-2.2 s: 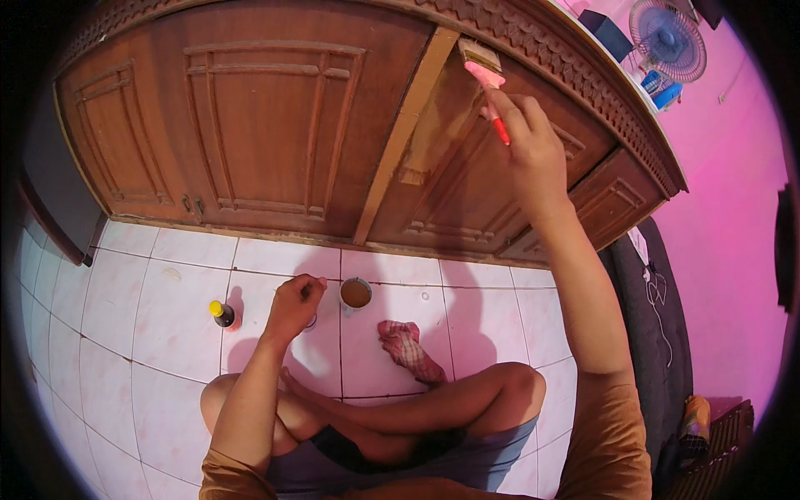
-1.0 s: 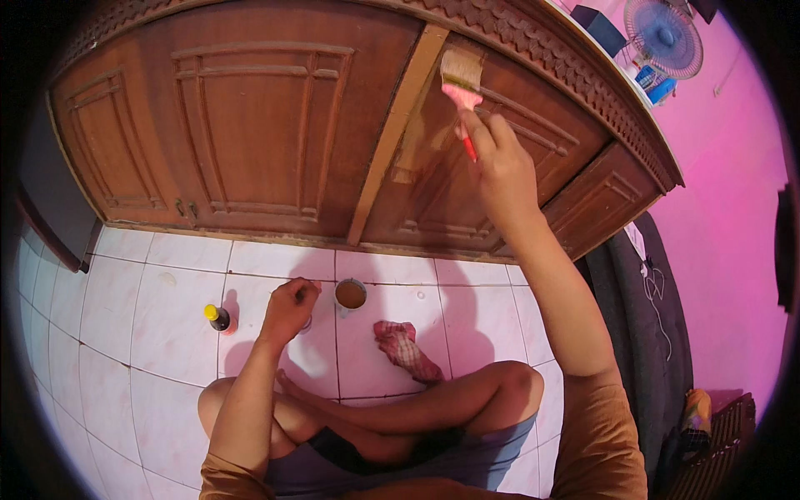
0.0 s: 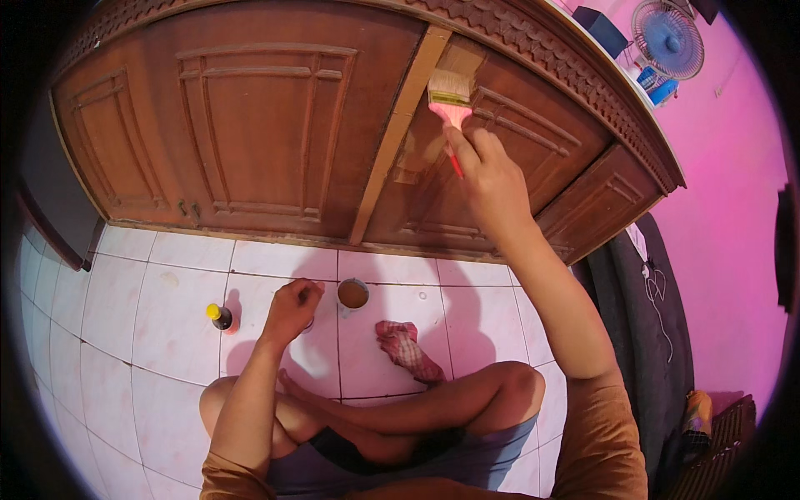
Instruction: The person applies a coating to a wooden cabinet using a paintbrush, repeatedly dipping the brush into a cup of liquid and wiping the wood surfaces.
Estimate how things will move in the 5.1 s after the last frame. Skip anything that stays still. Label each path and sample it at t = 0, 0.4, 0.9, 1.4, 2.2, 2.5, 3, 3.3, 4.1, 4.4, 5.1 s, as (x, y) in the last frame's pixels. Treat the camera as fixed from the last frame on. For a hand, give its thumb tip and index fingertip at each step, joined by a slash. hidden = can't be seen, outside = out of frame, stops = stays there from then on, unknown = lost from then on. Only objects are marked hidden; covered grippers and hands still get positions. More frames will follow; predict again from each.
paintbrush with pink and red handle: (451, 119) (453, 117) (483, 100) (503, 92) (406, 228) (443, 160) (412, 188) (442, 166) (417, 189) (452, 118) (447, 124)
right hand: (459, 160)/(455, 129) (460, 157)/(453, 126) (481, 139)/(482, 111) (498, 133)/(501, 106) (413, 244)/(404, 223) (451, 184)/(441, 162) (421, 202)/(417, 187) (449, 176)/(450, 169) (426, 193)/(427, 188) (462, 133)/(465, 124) (462, 138)/(464, 128)

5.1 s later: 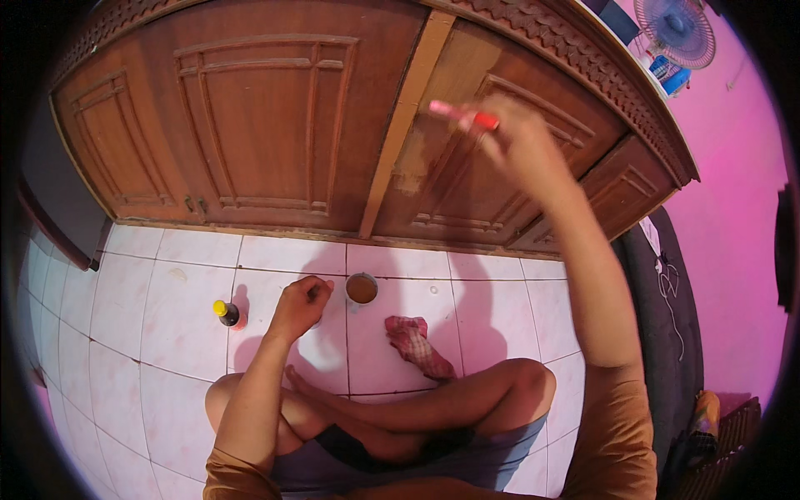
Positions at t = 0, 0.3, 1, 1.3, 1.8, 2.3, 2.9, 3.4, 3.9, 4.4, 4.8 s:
paintbrush with pink and red handle: (452, 112) (505, 34) (502, 62) (473, 130) (508, 51) (466, 244) (388, 273) (374, 276) (370, 279) (373, 277) (384, 276)
left hand: (332, 285)/(326, 292) (333, 285)/(325, 292) (332, 287)/(326, 292) (336, 285)/(329, 290) (331, 284)/(324, 289) (317, 270)/(317, 278) (305, 194)/(315, 206) (309, 206)/(320, 218) (310, 207)/(321, 218) (300, 206)/(310, 218) (293, 205)/(304, 215)
right hand: (468, 127)/(470, 116) (523, 57)/(523, 40) (524, 85)/(521, 66) (504, 148)/(497, 129) (525, 75)/(524, 58) (479, 261)/(476, 241) (397, 265)/(399, 263) (376, 272)/(381, 272) (368, 277)/(376, 277) (380, 272)/(382, 268) (393, 269)/(393, 268)

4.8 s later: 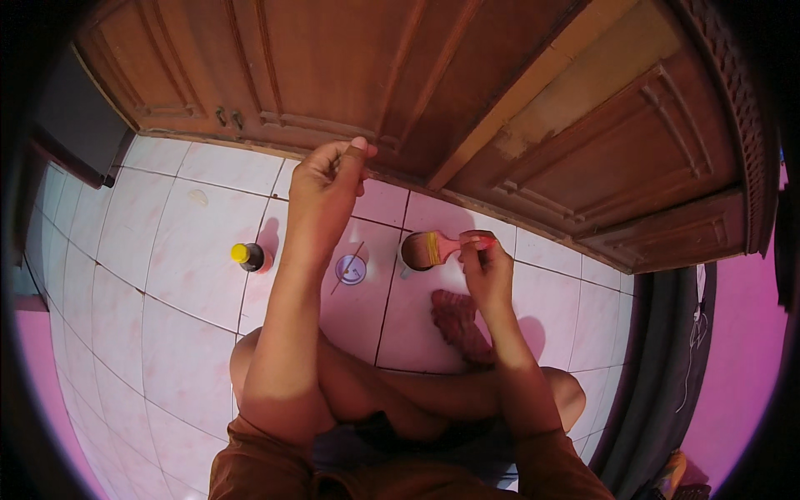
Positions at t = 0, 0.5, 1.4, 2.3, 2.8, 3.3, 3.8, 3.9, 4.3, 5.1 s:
paintbrush with pink and red handle: (450, 246) (467, 250) (471, 261) (438, 263) (465, 263) (463, 266) (465, 249) (473, 240) (499, 187) (502, 179)
right hand: (464, 241)/(463, 238) (493, 243)/(486, 248) (491, 261)/(482, 267) (450, 269)/(449, 257) (487, 267)/(483, 262) (488, 280)/(478, 275) (473, 280)/(479, 257) (481, 273)/(486, 246) (506, 214)/(505, 190) (507, 197)/(502, 171)

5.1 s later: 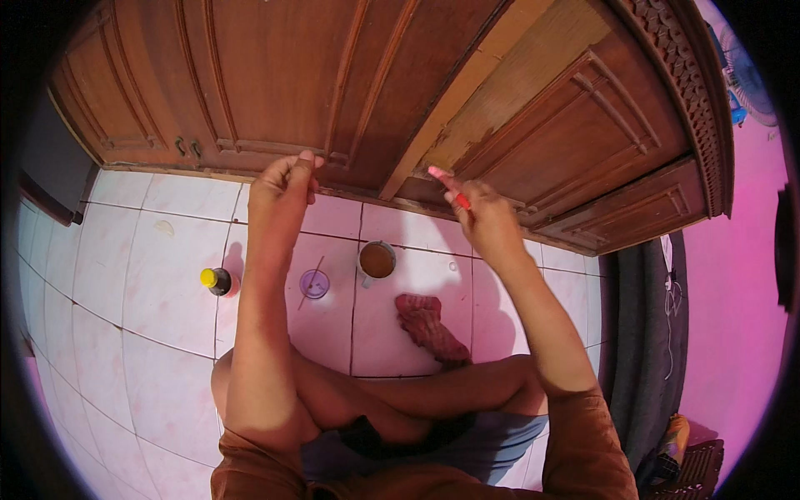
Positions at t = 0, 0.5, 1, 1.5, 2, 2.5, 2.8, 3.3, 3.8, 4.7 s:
paintbrush with pink and red handle: (444, 180) (488, 150) (535, 87) (515, 147) (436, 182) (418, 213) (433, 189) (426, 190) (427, 195) (595, 45)
right hand: (450, 196)/(443, 172) (506, 176)/(499, 150) (550, 113)/(550, 100) (535, 175)/(526, 141) (445, 198)/(438, 178) (425, 224)/(417, 204) (438, 209)/(430, 187) (432, 210)/(425, 189) (431, 211)/(421, 186) (613, 75)/(614, 61)

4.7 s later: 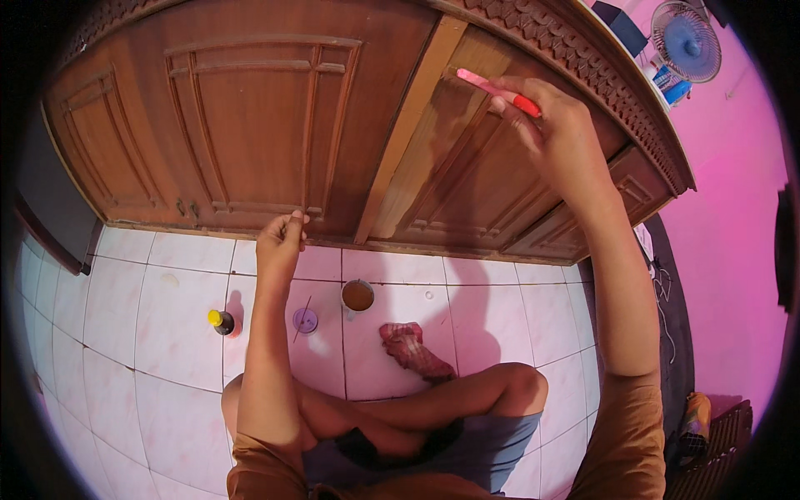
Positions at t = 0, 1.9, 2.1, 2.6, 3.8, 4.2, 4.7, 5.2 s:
paintbrush with pink and red handle: (484, 85) (422, 220) (416, 226) (491, 117) (417, 250) (396, 251) (424, 208) (414, 223)
right hand: (500, 105)/(504, 91) (438, 235)/(433, 220) (426, 243)/(420, 231) (522, 149)/(507, 124) (427, 270)/(425, 254) (403, 263)/(398, 250) (433, 232)/(428, 211) (424, 237)/(421, 228)

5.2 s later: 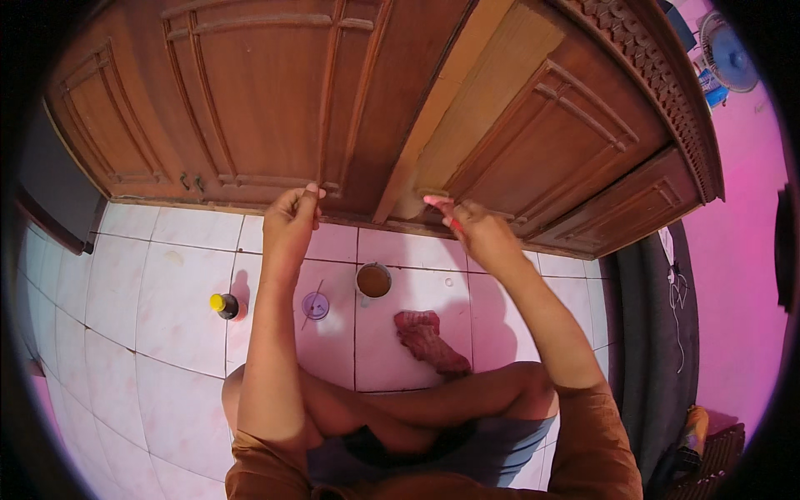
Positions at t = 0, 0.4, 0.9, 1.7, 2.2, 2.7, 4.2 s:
paintbrush with pink and red handle: (441, 205) (547, 88) (441, 219) (541, 69) (472, 182) (416, 226) (503, 118)
left hand: (315, 185)/(325, 196) (317, 184)/(327, 195) (315, 182)/(325, 195) (315, 187)/(324, 199) (302, 190)/(310, 204) (306, 193)/(312, 208) (313, 193)/(321, 205)
right hand: (452, 222)/(449, 212) (571, 118)/(564, 90) (451, 236)/(447, 216) (561, 78)/(549, 74) (487, 191)/(480, 181) (419, 229)/(420, 227) (521, 128)/(508, 119)

